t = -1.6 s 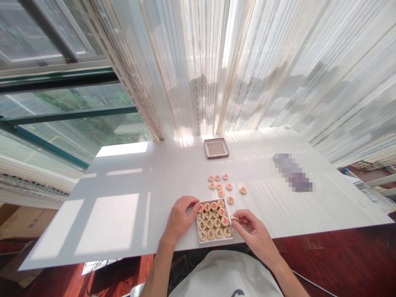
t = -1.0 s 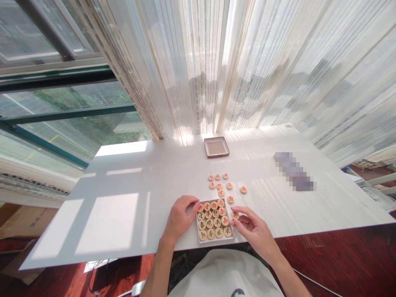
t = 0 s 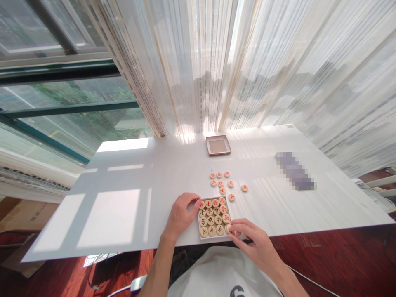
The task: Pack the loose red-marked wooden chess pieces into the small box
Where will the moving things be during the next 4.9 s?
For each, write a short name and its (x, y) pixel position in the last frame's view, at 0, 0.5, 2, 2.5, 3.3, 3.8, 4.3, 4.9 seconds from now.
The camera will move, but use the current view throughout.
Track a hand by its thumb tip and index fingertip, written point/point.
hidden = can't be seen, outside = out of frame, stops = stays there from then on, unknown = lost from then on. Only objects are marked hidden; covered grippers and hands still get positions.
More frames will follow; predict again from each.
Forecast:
round wooden chess piece with red character: (244, 188) (244, 188) (239, 198) (225, 213) (214, 209) (213, 207) (212, 210) (201, 211)
left hand: (199, 201)/(201, 200) (199, 201)/(201, 200) (196, 201)/(199, 198) (219, 216)/(222, 210) (214, 208)/(213, 206) (214, 210)/(212, 203) (213, 210)/(211, 208) (200, 206)/(201, 205)
right hand: (233, 236)/(229, 232) (233, 236)/(226, 231) (240, 203)/(238, 196) (229, 218)/(225, 209) (245, 205)/(241, 199) (247, 201)/(244, 198) stops

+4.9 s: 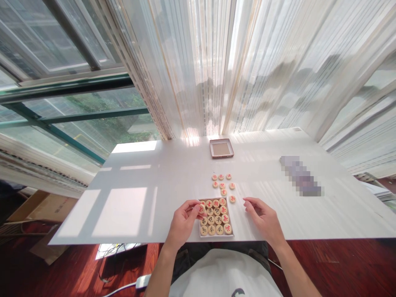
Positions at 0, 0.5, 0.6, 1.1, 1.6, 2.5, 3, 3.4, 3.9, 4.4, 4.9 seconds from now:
round wooden chess piece with red character: (202, 210) (206, 211) (209, 212) (220, 228) stops
round wooden chess piece with red character: (233, 199) (233, 199) (233, 199) (233, 199) (233, 199) (233, 198) (232, 203) (223, 213) stops
left hand: (200, 204)/(202, 204) (208, 212)/(207, 210) (210, 215)/(209, 213) (221, 228)/(225, 231) (219, 227)/(223, 230) (208, 215)/(211, 217) (216, 212)/(219, 211) (221, 213)/(222, 211) (220, 213)/(222, 211) (221, 218)/(223, 210) (222, 219)/(224, 210)
right hand: (247, 204)/(244, 201) (247, 204)/(244, 201) (247, 204)/(244, 201) (247, 204)/(244, 201) (247, 204)/(244, 202) (234, 202)/(231, 198) (235, 208)/(232, 197) (227, 220)/(221, 208) (226, 220)/(221, 210) stops

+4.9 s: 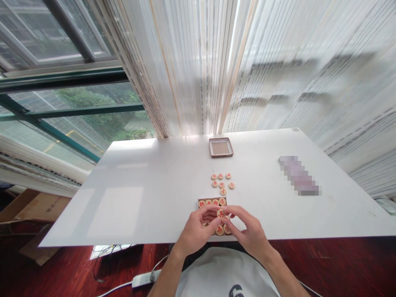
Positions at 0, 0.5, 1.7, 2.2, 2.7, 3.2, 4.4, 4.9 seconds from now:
round wooden chess piece with red character: (221, 214) (221, 214) (219, 216) (205, 210) (204, 214) (212, 228) (211, 231) (211, 231)
left hand: (222, 219)/(224, 210) (222, 219)/(224, 208) (222, 220)/(224, 210) (208, 213)/(204, 205) (207, 216)/(204, 212) (212, 226)/(217, 225) (201, 210)/(203, 209) (196, 205)/(198, 207)
right hand: (227, 221)/(222, 211) (227, 220)/(223, 210) (228, 220)/(220, 213) (236, 213)/(230, 210) (238, 208)/(233, 204) (238, 208)/(233, 205) (238, 198)/(236, 195) (232, 187)/(230, 182)

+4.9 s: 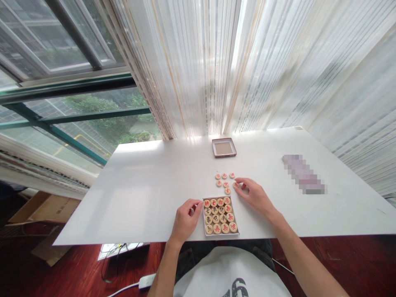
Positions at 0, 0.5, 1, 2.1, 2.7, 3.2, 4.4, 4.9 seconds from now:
round wooden chess piece with red character: (236, 185) (238, 201) (228, 213) (223, 208) (226, 211) (224, 209) (208, 210) (208, 223)
left hand: (201, 204)/(204, 205) (217, 209)/(218, 204) (226, 218)/(228, 208) (223, 211)/(223, 204) (223, 216)/(226, 213) (223, 215)/(223, 206) (207, 211)/(208, 209) (210, 221)/(210, 222)
right hand: (237, 186)/(235, 181) (240, 208)/(238, 197) (232, 220)/(227, 208) (237, 212)/(233, 208) (233, 216)/(228, 216) (232, 215)/(227, 210) (244, 203)/(240, 202) (243, 203)/(240, 204)

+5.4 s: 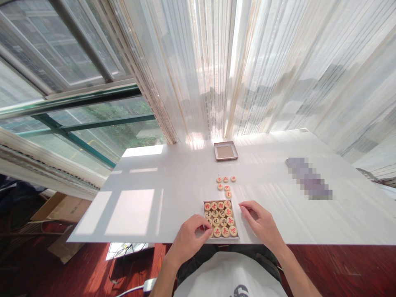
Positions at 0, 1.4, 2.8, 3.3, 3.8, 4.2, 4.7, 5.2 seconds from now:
round wooden chess piece with red character: (219, 180) (219, 180) (214, 171) (213, 179) (215, 181) (235, 179) (239, 198) (237, 200)
left hand: (210, 229)/(211, 230) (214, 178)/(216, 179) (208, 175)/(209, 174) (213, 178)/(213, 178) (214, 181)/(215, 179) (211, 186)/(214, 185) (209, 205)/(211, 202) (214, 206)/(213, 201)
right hand: (243, 208)/(240, 208) (238, 183)/(235, 181) (215, 174)/(212, 171) (216, 182)/(211, 177) (217, 183)/(214, 178) (235, 180)/(234, 177) (240, 200)/(237, 194) (237, 204)/(234, 195)

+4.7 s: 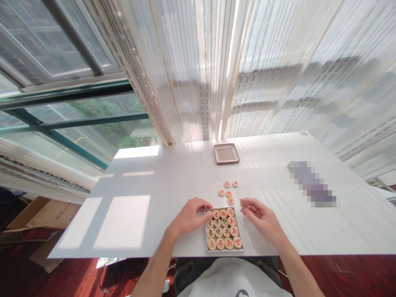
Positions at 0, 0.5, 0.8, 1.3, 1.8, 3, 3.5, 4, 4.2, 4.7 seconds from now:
round wooden chess piece with red character: (243, 206) (241, 208) (242, 208) (242, 210) (241, 214) (209, 232) stops
round wooden chess piece with red character: (231, 201) (231, 201) (231, 201) (231, 201) (231, 201) (231, 201) (231, 201) (231, 201) (231, 200) (243, 199)
left hand: (211, 214)/(213, 210) (216, 214)/(215, 209) (215, 212)/(215, 210) (215, 210)/(216, 207) (219, 215)/(221, 215) (206, 232)/(207, 229) (205, 232)/(207, 228) (204, 225)/(206, 221) (207, 214)/(209, 211) (207, 209)/(209, 209)
right hand: (244, 208)/(240, 201) (242, 213)/(238, 203) (242, 214)/(239, 203) (244, 215)/(241, 205) (240, 217)/(239, 213) (211, 228)/(212, 236) (212, 231)/(214, 238) (238, 200)/(236, 199) (230, 199)/(234, 200) (242, 198)/(242, 196)

